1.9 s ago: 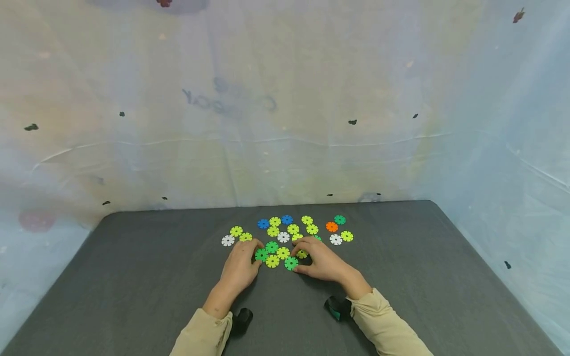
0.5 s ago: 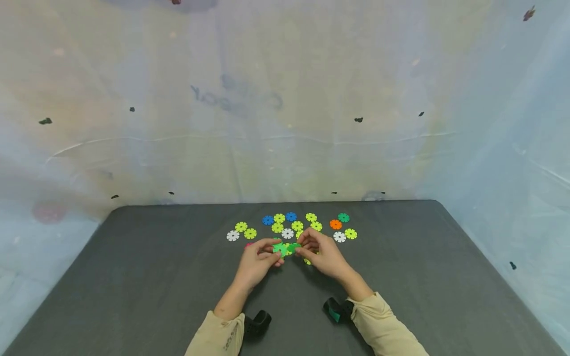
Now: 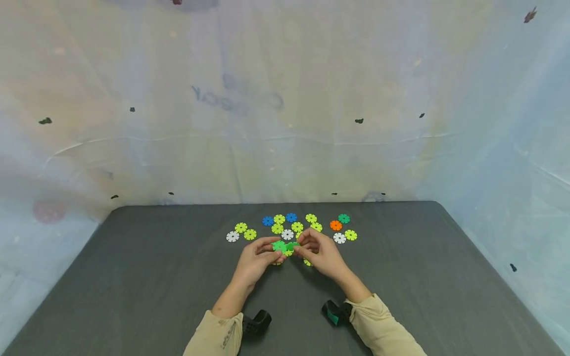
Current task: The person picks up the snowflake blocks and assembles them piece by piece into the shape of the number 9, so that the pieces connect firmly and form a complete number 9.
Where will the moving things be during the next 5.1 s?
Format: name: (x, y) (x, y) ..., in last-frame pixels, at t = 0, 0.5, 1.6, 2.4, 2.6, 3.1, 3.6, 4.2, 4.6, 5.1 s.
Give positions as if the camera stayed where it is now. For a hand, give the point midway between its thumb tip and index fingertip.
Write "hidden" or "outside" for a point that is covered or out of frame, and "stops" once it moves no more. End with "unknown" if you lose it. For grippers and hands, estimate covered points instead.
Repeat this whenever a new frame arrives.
green snowflake block: (279, 246) (281, 246) (284, 244) (273, 246) stops
green snowflake block: (292, 246) (293, 246) (294, 247) (284, 246) stops
yellow snowflake block: (288, 252) (288, 252) (288, 252) (288, 252) (288, 252) (287, 251) (289, 252) (295, 247) stops
left hand: (277, 246) (278, 246) (282, 243) (271, 245) (268, 245) stops

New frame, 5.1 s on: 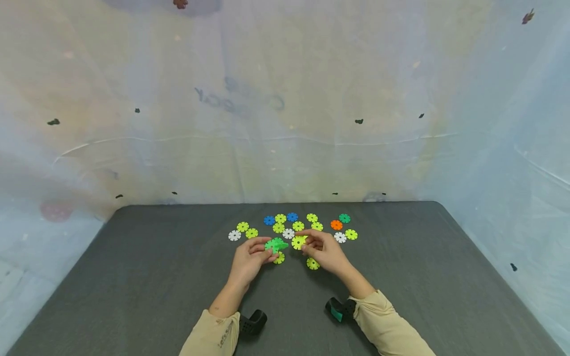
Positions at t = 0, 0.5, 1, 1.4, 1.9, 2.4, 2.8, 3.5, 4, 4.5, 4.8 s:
green snowflake block: (271, 246) (273, 246) (274, 246) (275, 247) (275, 247) (273, 250) (269, 255) (260, 258) (262, 266) stops
green snowflake block: (282, 245) (283, 246) (284, 246) (285, 248) (285, 248) (282, 250) (277, 253) (268, 254) (264, 254) stops
yellow snowflake block: (298, 242) (296, 245) (295, 246) (295, 248) (295, 248) (292, 247) (288, 249) (276, 248) (271, 247) stops
left hand: (267, 246) (270, 245) (272, 245) (273, 246) (274, 247) (273, 250) (279, 250) (273, 248) (266, 248) stops
right hand: (295, 242) (292, 244) (291, 242) (290, 243) (291, 244) (290, 244) (285, 246) (282, 247) (277, 251) (272, 257) (275, 257)

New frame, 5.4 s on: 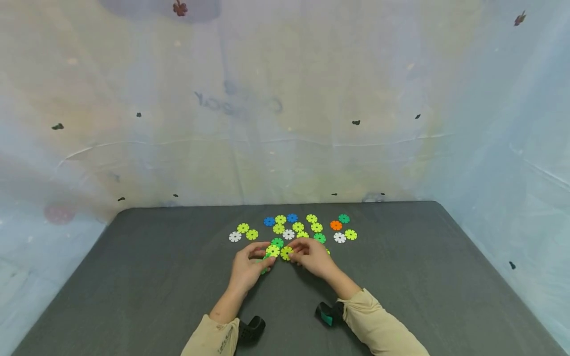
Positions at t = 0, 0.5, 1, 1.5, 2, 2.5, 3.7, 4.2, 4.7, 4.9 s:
right hand: (284, 253) (286, 250) (285, 250) (286, 249) (285, 249) (290, 248) (301, 255) (304, 259) (307, 264) (308, 265)

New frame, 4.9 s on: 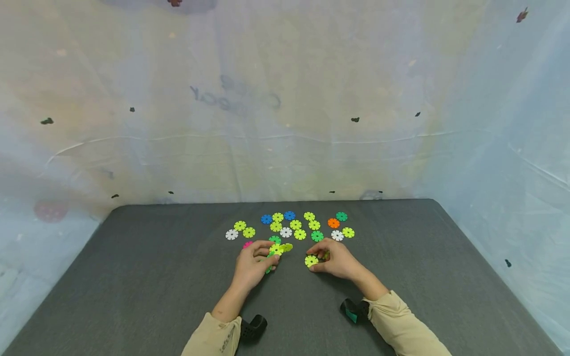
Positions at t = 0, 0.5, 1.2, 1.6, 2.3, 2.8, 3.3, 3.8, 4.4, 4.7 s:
yellow snowflake block: (311, 261) (309, 261) (302, 253) (301, 248) (298, 247) stops
right hand: (306, 264) (302, 264) (298, 252) (298, 246) (296, 242) stops

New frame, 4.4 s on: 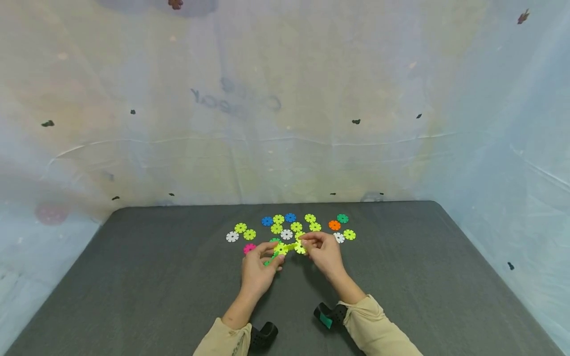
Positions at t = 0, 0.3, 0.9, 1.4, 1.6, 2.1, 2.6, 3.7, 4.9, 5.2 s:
green snowflake block: (268, 265) (267, 266) (270, 271) (274, 281) (275, 283) (272, 286) (269, 281) stops
yellow snowflake block: (281, 249) (279, 250) (280, 252) (276, 255) (276, 257) (272, 260) (270, 255) stops
yellow snowflake block: (290, 247) (289, 248) (289, 249) (285, 252) (285, 253) (281, 256) (279, 251) stops
yellow snowflake block: (300, 247) (298, 247) (298, 248) (295, 248) (293, 249) (290, 251) (288, 247) stops
yellow snowflake block: hidden hidden hidden hidden hidden hidden (323, 257) (311, 244) (300, 242) (300, 242)
right hand: (297, 241) (295, 241) (294, 241) (291, 240) (290, 240) (298, 238) (310, 245) (303, 243) (297, 245) (297, 245)

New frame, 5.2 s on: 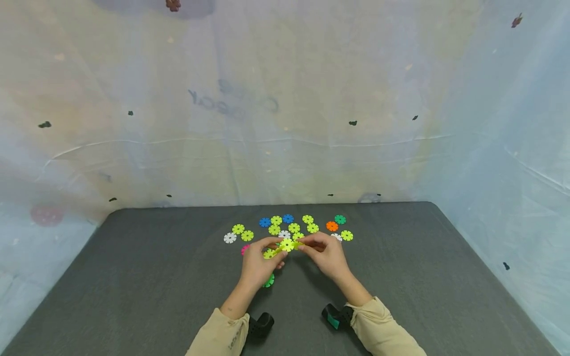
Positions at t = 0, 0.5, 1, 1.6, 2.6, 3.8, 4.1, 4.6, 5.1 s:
green snowflake block: (269, 281) (271, 281) (277, 287) (281, 294) (281, 298) (272, 296) stops
yellow snowflake block: (287, 245) (290, 246) (290, 245) (281, 251) stops
green snowflake block: hidden hidden hidden hidden (315, 241) (305, 243) (302, 244) stops
right hand: (294, 246) (296, 248) (294, 244) (288, 243) (307, 243) (298, 241) stops

